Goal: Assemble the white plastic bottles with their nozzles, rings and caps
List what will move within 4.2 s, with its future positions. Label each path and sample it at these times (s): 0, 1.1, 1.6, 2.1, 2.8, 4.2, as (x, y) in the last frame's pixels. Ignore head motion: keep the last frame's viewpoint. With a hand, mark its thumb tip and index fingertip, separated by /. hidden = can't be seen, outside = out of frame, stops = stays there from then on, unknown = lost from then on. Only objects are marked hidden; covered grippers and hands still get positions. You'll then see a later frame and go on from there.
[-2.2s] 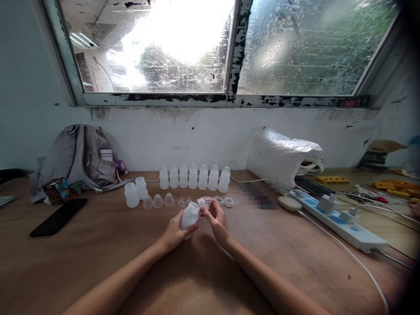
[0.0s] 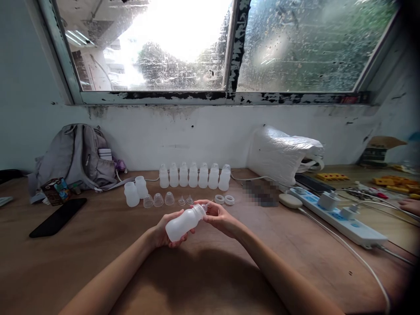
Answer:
white plastic bottle: (182, 225) (182, 218) (180, 219) (183, 221) (182, 221) (190, 218)
white ring with fitted nozzle: (200, 211) (196, 214) (194, 216) (197, 219) (197, 219) (200, 210)
left hand: (181, 207)/(193, 232) (184, 223)/(185, 212) (182, 224)/(184, 214) (184, 230)/(184, 213) (183, 230)/(184, 213) (197, 225)/(194, 217)
right hand: (205, 218)/(195, 203) (198, 223)/(196, 208) (197, 222)/(196, 211) (201, 207)/(202, 214) (199, 211)/(207, 219) (201, 209)/(196, 205)

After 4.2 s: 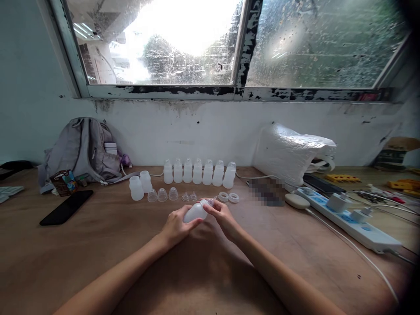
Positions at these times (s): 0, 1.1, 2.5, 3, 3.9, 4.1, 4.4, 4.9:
white plastic bottle: (194, 214) (196, 203) (204, 213) (204, 222) (206, 209) (205, 209) (204, 208) (210, 202)
white ring with fitted nozzle: (205, 206) (191, 188) (186, 212) (185, 222) (189, 208) (188, 208) (187, 206) (194, 198)
clear dome cap: (173, 194) (173, 194) (180, 212) (178, 221) (183, 208) (182, 208) (181, 205) (178, 197)
left hand: (201, 220)/(199, 213) (198, 221)/(196, 201) (179, 202)/(182, 210) (172, 209)/(180, 220) (180, 199)/(180, 203) (179, 198)/(179, 201) (179, 197)/(182, 201) (175, 197)/(173, 193)
right hand: (205, 205)/(201, 201) (197, 213)/(196, 201) (208, 206)/(208, 209) (213, 215)/(208, 217) (214, 200)/(210, 205) (214, 200)/(210, 205) (211, 202)/(208, 205) (221, 196)/(217, 200)

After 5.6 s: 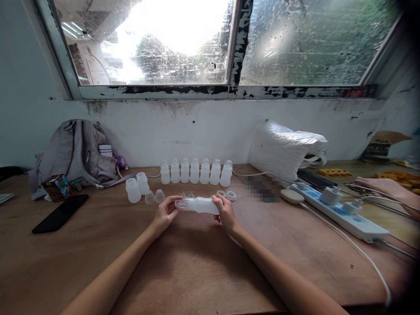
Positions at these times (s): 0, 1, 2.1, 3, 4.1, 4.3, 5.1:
white plastic bottle: (205, 206) (202, 213) (202, 231) (200, 211) (156, 177) stops
white ring with fitted nozzle: (190, 204) (185, 214) (182, 230) (186, 208) (155, 166) stops
clear dome cap: (180, 204) (178, 214) (176, 227) (181, 207) (155, 161) stops
left hand: (183, 209)/(183, 199) (176, 200)/(179, 210) (176, 212)/(176, 223) (181, 202)/(180, 199) (159, 166)/(157, 161) (157, 166)/(156, 161) (173, 206)/(175, 194)
right hand: (213, 197)/(211, 204) (207, 204)/(206, 209) (209, 224)/(204, 223) (210, 201)/(207, 211) (198, 215)/(196, 213) (198, 215)/(195, 214) (208, 206)/(203, 204)

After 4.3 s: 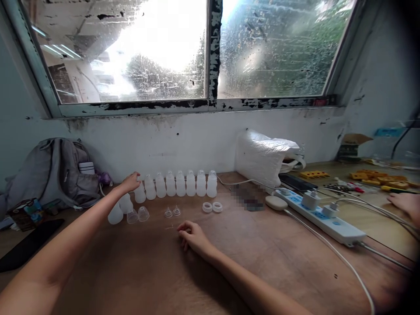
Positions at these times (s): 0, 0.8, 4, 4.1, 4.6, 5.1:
clear nozzle: (177, 212) (177, 212) (180, 231) (177, 226) (169, 219) (172, 224)
white screw ring: (207, 207) (207, 207) (180, 233) (176, 227) (167, 219) (169, 224)
left hand: (140, 181)/(140, 176) (155, 225)/(157, 211) (173, 239)/(178, 224) (175, 236)/(177, 219) (172, 226)/(169, 216) (173, 231)/(170, 218)
right hand: (181, 233)/(178, 231) (191, 221)/(187, 220) (185, 227)/(177, 221) (181, 223)/(177, 219) (170, 224)/(172, 226) (169, 230)/(170, 230)

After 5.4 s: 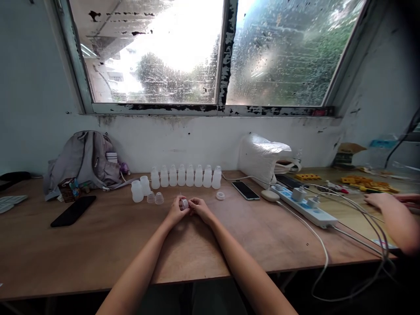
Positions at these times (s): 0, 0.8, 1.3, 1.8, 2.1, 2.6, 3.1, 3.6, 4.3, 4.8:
clear nozzle: (186, 203) (189, 203) (189, 200) (191, 202) (191, 202) (191, 202) (188, 201) (190, 205) (204, 197) (204, 197)
white screw ring: (184, 204) (188, 203) (188, 201) (190, 202) (189, 203) (189, 203) (187, 202) (189, 206) (202, 197) (202, 197)
white plastic bottle: (146, 186) (146, 186) (146, 186) (146, 186) (146, 186) (146, 186) (146, 186) (146, 186) (146, 187) (154, 172)
left hand: (189, 209)/(187, 199) (193, 208)/(188, 199) (193, 205)/(189, 198) (195, 206)/(189, 201) (194, 205)/(188, 202) (195, 204)/(188, 201) (189, 207)/(186, 197) (195, 210)/(188, 204) (150, 176)/(143, 176) (159, 167)/(153, 164)
right hand: (187, 201)/(188, 204) (191, 196)/(192, 201) (192, 193)/(192, 200) (193, 196)/(194, 205) (193, 195)/(195, 204) (195, 194)/(197, 203) (192, 198)/(192, 200) (193, 199)/(195, 201) (206, 193)/(208, 193) (207, 193)/(208, 193)

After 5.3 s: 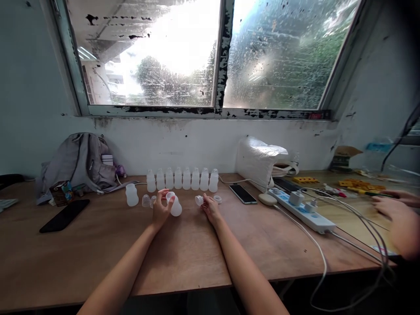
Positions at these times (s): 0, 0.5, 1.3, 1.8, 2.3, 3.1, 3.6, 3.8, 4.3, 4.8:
clear nozzle: (201, 200) (200, 202) (194, 202) (195, 205) (194, 207) hidden hidden hidden hidden hidden
white screw ring: (199, 200) (198, 201) (190, 203) (191, 205) (190, 207) (191, 203) stops
white plastic bottle: (174, 205) (176, 207) (179, 208) (179, 209) (178, 209) (184, 209) (186, 209) (186, 214) (187, 210) (187, 214)
left hand: (173, 196)/(169, 191) (184, 211)/(176, 198) (183, 211)/(181, 203) (183, 213)/(181, 203) (182, 213)/(181, 202) (189, 215)/(184, 201) (191, 213)/(190, 206) (191, 213)/(191, 210) (193, 217)/(190, 204) (186, 205)/(193, 210)
right hand: (204, 193)/(205, 198) (202, 195)/(204, 198) (195, 199)/(196, 198) (194, 198)/(197, 205) (193, 200)/(197, 206) (192, 198)/(191, 202) (192, 197)/(188, 198) (192, 197)/(188, 196) (191, 198)/(191, 198) (194, 196)/(187, 195)

